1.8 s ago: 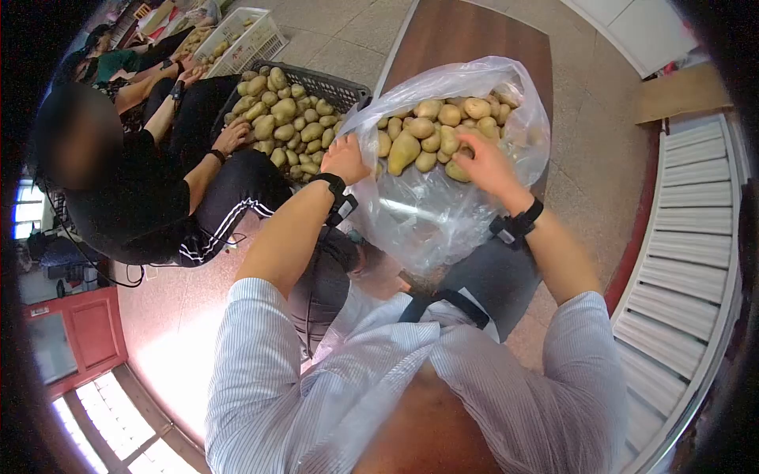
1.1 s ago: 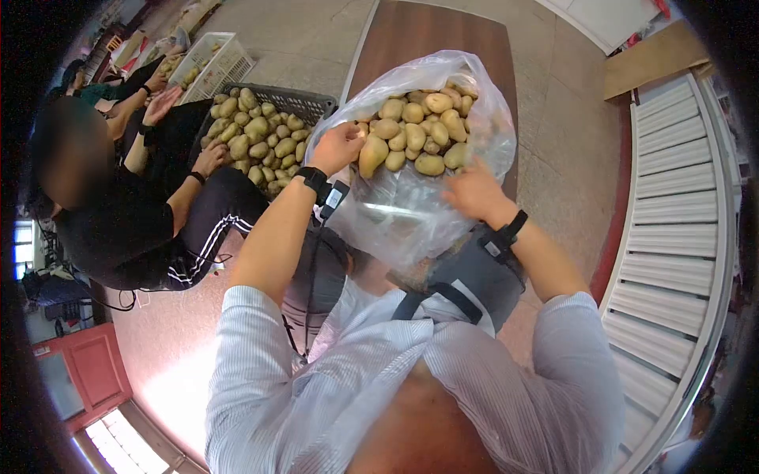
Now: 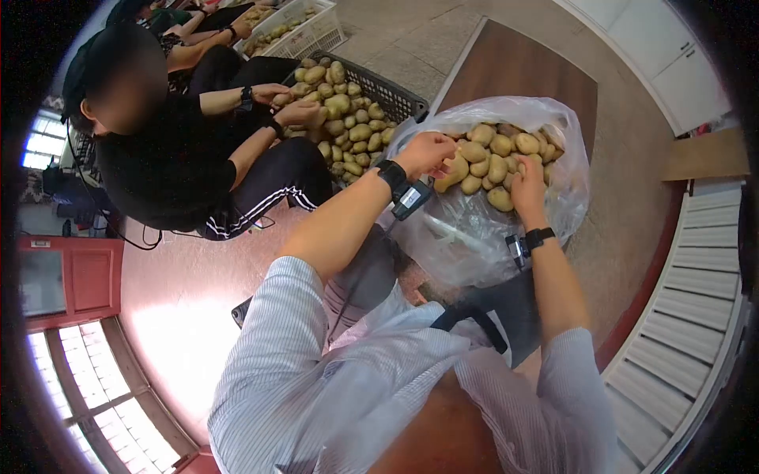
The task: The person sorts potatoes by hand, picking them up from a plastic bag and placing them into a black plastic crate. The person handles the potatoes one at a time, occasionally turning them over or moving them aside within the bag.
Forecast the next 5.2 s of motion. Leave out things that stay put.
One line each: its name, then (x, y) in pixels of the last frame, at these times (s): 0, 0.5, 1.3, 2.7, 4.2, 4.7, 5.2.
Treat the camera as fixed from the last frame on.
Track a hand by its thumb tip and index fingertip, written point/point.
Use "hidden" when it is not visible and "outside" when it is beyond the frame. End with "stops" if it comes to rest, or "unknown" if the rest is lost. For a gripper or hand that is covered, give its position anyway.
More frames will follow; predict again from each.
small round potato: (522, 167) (469, 174) (411, 133) (406, 132) (385, 134) (364, 138) hidden
left hand: (456, 146)/(455, 148) (464, 153)/(461, 161) (414, 133)/(416, 123) (407, 124)/(413, 122) (383, 119)/(388, 126) (362, 126)/(367, 131) (356, 139)/(354, 138)
right hand: (518, 174)/(522, 156) (475, 167)/(471, 170) (476, 198)/(481, 185) (509, 183)/(501, 190) unknown

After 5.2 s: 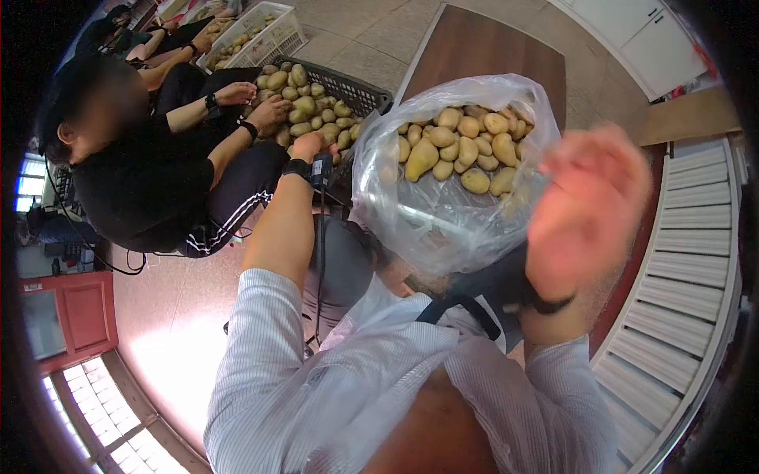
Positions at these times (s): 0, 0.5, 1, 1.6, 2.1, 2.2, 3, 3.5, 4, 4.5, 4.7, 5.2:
oval yellow potato: (476, 181) (472, 178) (469, 183) (474, 183) (448, 175) (440, 177) (395, 134) (343, 125) (326, 141) hidden hidden hidden
left hand: (323, 138)/(321, 138) (327, 147)/(318, 147) (325, 150)/(315, 146) (377, 120)/(379, 122) (441, 157)/(435, 161) (445, 160)/(442, 167) (393, 121)/(397, 126) (333, 111)/(341, 118) (319, 143)/(317, 136) (313, 157)/(317, 151) (315, 153)/(314, 151) (327, 151)/(325, 143)
right hand: (607, 193)/(607, 138) (472, 182)/(480, 167) (469, 198)/(474, 175) (480, 179)/(472, 181) (464, 165)/(448, 179) (456, 163)/(441, 177) (507, 181)/(530, 171) (489, 192)/(493, 187) (492, 210)/(496, 213) (508, 195)/(527, 188) (503, 191)/(527, 180) (492, 197)/(512, 182)

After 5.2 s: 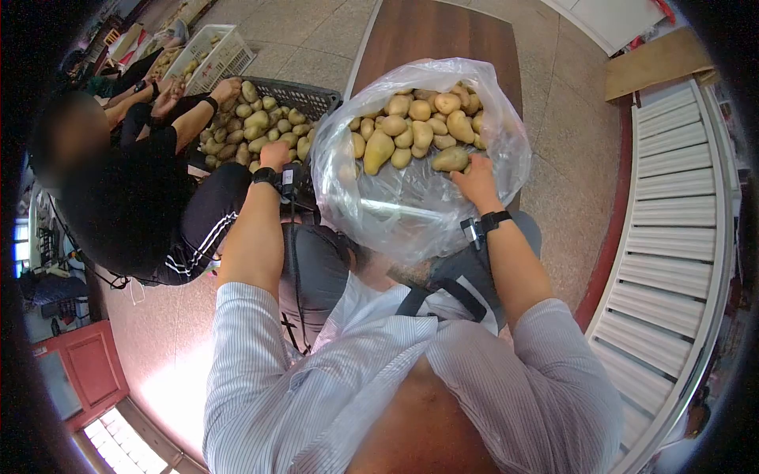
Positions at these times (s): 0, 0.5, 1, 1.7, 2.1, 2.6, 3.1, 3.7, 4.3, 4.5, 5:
large greenish potato: (451, 159) (451, 159) (451, 159) (451, 159) (430, 160) (436, 155) (444, 154) (448, 146) (402, 147) (391, 155) (387, 159)
oblong tan potato: hidden (473, 164) (463, 151) (388, 157) (347, 128) (297, 149) hidden hidden hidden hidden hidden
left hand: (286, 160)/(283, 152) (294, 126)/(296, 125) (341, 118)/(342, 116) (392, 148)/(394, 153) (348, 116)/(354, 117) (289, 135)/(292, 135) (290, 145)/(287, 142) (294, 141)/(289, 142) (386, 130)/(385, 139) (397, 139)/(399, 150) (396, 156)/(393, 159)
right hand: (454, 174)/(473, 156) (468, 167)/(473, 159) (478, 147)/(468, 144) (404, 145)/(399, 148) (438, 161)/(442, 148) (447, 174)/(447, 147) (447, 173)/(452, 149) (442, 164)/(457, 143) (415, 150)/(403, 156) (402, 144)/(391, 165) (409, 146)/(403, 158)

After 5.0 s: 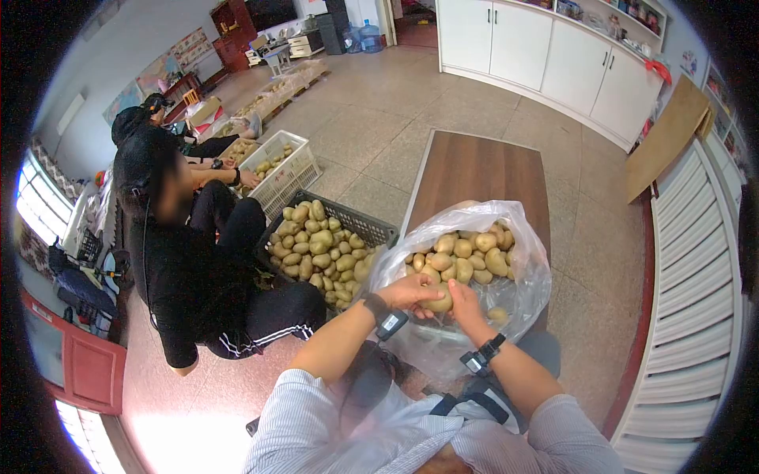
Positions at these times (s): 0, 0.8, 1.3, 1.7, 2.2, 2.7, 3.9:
large greenish potato: (436, 299) (378, 251) (354, 265) hidden hidden hidden hidden
oval tan potato: (498, 316) hidden hidden hidden (490, 300) (489, 299) (423, 275)
left hand: (442, 292)/(439, 293) (375, 246)/(376, 247) (354, 262)/(349, 268) (348, 266)/(345, 276) (345, 281)/(338, 281) (359, 259)/(361, 261) (401, 253)/(405, 259)
right hand: (452, 282)/(447, 292) (494, 301)/(498, 290) (493, 310)/(499, 298) (491, 310)/(494, 299) (488, 302)/(494, 291) (492, 290)/(489, 288) (442, 258)/(434, 273)

